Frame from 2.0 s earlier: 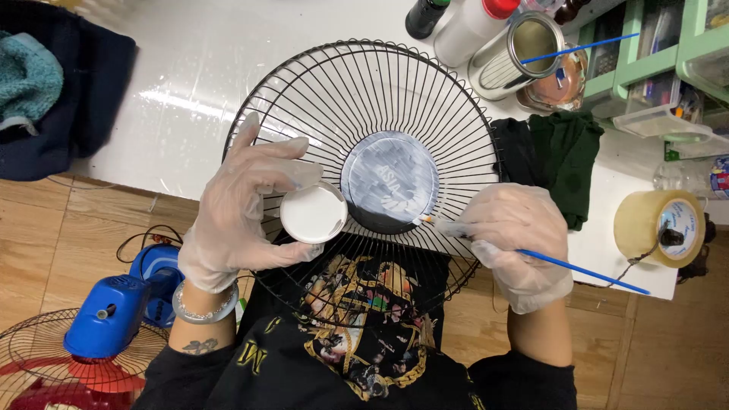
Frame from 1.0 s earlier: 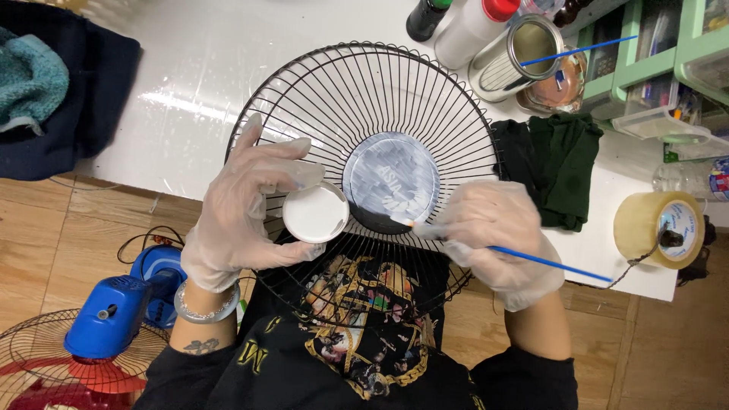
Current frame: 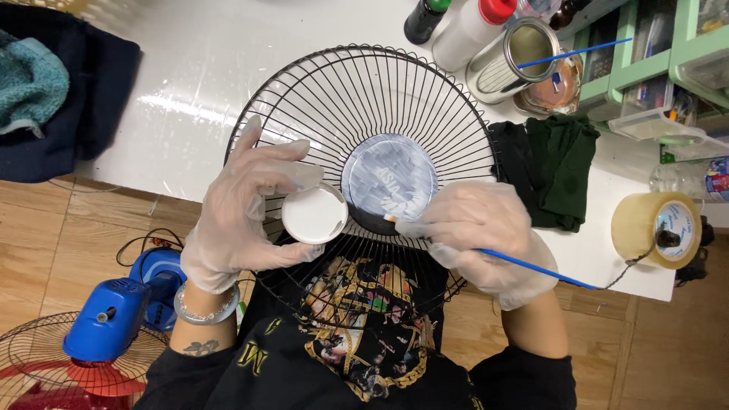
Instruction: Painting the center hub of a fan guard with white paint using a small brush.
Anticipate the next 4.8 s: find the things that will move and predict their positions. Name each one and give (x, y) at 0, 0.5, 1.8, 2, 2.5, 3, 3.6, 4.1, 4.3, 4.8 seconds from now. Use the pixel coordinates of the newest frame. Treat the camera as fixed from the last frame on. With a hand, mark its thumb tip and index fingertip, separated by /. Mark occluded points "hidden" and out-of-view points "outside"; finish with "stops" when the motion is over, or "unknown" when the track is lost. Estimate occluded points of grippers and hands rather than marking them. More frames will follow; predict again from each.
blue-handled small paintbrush: (490, 253) (499, 251) (475, 245) (446, 241) (465, 249) (469, 251) (473, 242) (479, 247) (474, 247) (442, 245)
right hand: (439, 243)/(419, 234) (446, 239)/(411, 237) (434, 244)/(403, 245) (395, 236)/(361, 222) (413, 240)/(396, 245) (411, 248)/(380, 229) (433, 236)/(414, 248) (433, 240)/(411, 249) (416, 242)/(381, 228) (392, 235)/(369, 228)

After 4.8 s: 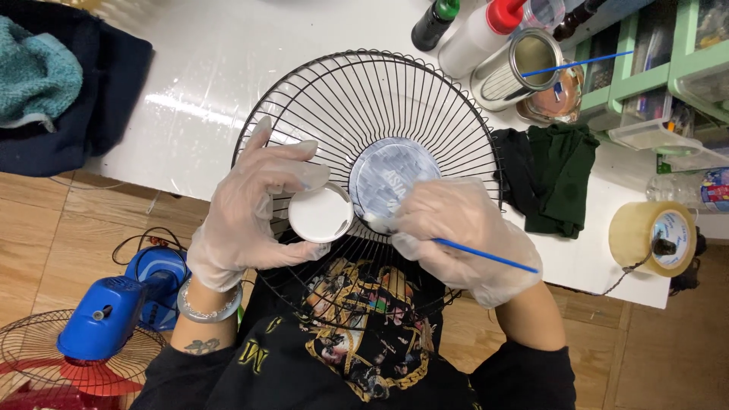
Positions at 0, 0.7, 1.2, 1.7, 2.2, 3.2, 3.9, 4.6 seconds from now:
blue-handled small paintbrush: (451, 244) (448, 244) (444, 247) (459, 260) (456, 259) (450, 262) (490, 258) (490, 277)
right hand: (402, 233)/(378, 226) (403, 233)/(373, 227) (397, 235)/(362, 217) (412, 248)/(372, 229) (434, 262)/(380, 241) (389, 255)/(354, 234) (438, 241)/(420, 247) (426, 255)/(417, 260)

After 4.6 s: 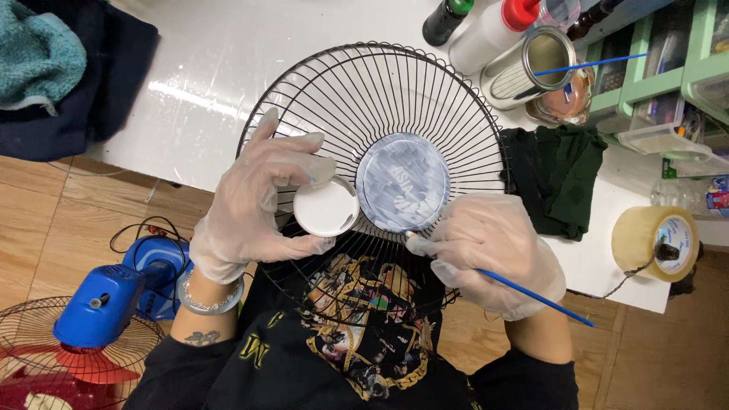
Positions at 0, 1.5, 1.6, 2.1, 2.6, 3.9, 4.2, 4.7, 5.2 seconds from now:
blue-handled small paintbrush: (499, 279) (521, 277) (511, 274) (530, 278) (497, 283) (554, 235) (535, 198) (539, 170) (490, 163)
small round cup of white paint: (326, 206) (326, 205) (326, 205) (326, 207) (328, 207) (326, 210) (318, 209) (307, 217) (300, 204)
left hand: (335, 239)/(315, 173) (334, 239)/(314, 173) (334, 241)/(314, 175) (334, 240)/(316, 172) (334, 240)/(315, 172) (334, 246)/(310, 184) (326, 246)/(298, 176) (319, 247)/(292, 177) (312, 232)/(282, 174)
right hand: (435, 255)/(424, 259) (481, 272)/(444, 253) (467, 261)/(445, 252) (488, 264)/(454, 257) (445, 270)/(414, 251) (516, 214)/(492, 226) (495, 172)/(487, 180) (501, 141)/(506, 136) (442, 156)/(438, 159)

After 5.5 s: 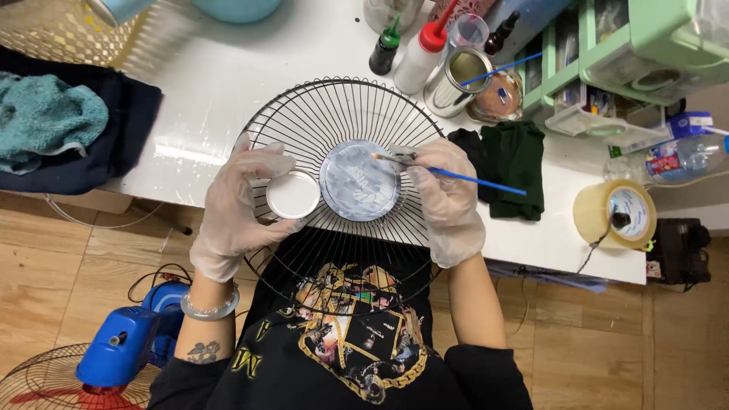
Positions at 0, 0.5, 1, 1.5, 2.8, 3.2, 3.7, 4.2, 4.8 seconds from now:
blue-handled small paintbrush: (450, 174) (485, 189) (408, 188) (407, 205) (448, 159) (444, 163) (451, 166) (449, 164) (455, 168)
small round cup of white paint: (293, 195) (312, 203) stops
left hand: (314, 221)/(277, 173) (334, 226)/(296, 180) (337, 232)/(299, 187) (337, 228)/(298, 183) (330, 221)/(300, 171) (331, 222)/(300, 171) (330, 221)/(298, 171) (330, 222)/(302, 171) (328, 229)/(301, 175)
right hand: (410, 165)/(412, 167) (443, 183)/(451, 186) (361, 195)/(365, 194) (359, 214)/(367, 213) (410, 153)/(407, 156) (403, 155)/(407, 163) (410, 153)/(410, 172) (408, 150)/(409, 157) (415, 156)/(413, 169)

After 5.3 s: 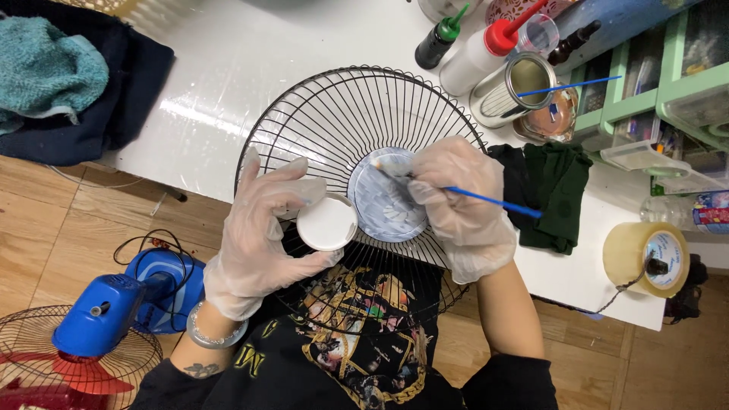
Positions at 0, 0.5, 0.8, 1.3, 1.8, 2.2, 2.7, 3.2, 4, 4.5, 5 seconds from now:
blue-handled small paintbrush: (458, 190) (494, 196) (425, 241) (511, 185) (469, 186) (472, 185) (491, 189) (478, 186) (479, 189) (483, 190) (474, 187)
right hand: (417, 184)/(416, 191) (450, 185)/(443, 198) (388, 251)/(363, 238) (471, 171)/(457, 180) (432, 173)/(430, 181) (434, 175)/(429, 179) (453, 168)/(442, 183) (438, 168)/(433, 172) (440, 175)/(434, 187) (444, 174)/(439, 187) (435, 174)/(427, 184)

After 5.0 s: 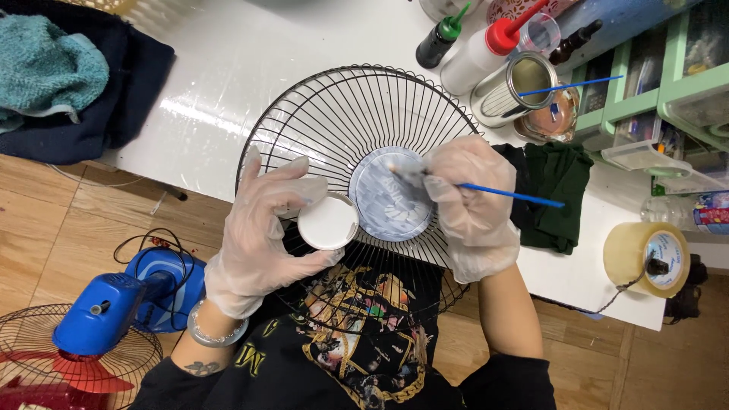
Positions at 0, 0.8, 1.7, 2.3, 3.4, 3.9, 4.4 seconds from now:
blue-handled small paintbrush: (476, 187) (472, 191) (474, 192) (453, 200) (414, 245) (427, 239) (488, 183)
right hand: (437, 173)/(429, 183) (435, 181)/(430, 181) (434, 183)/(431, 198) (414, 201)/(409, 205) (386, 254)/(350, 238) (396, 251)/(365, 234) (447, 171)/(439, 179)

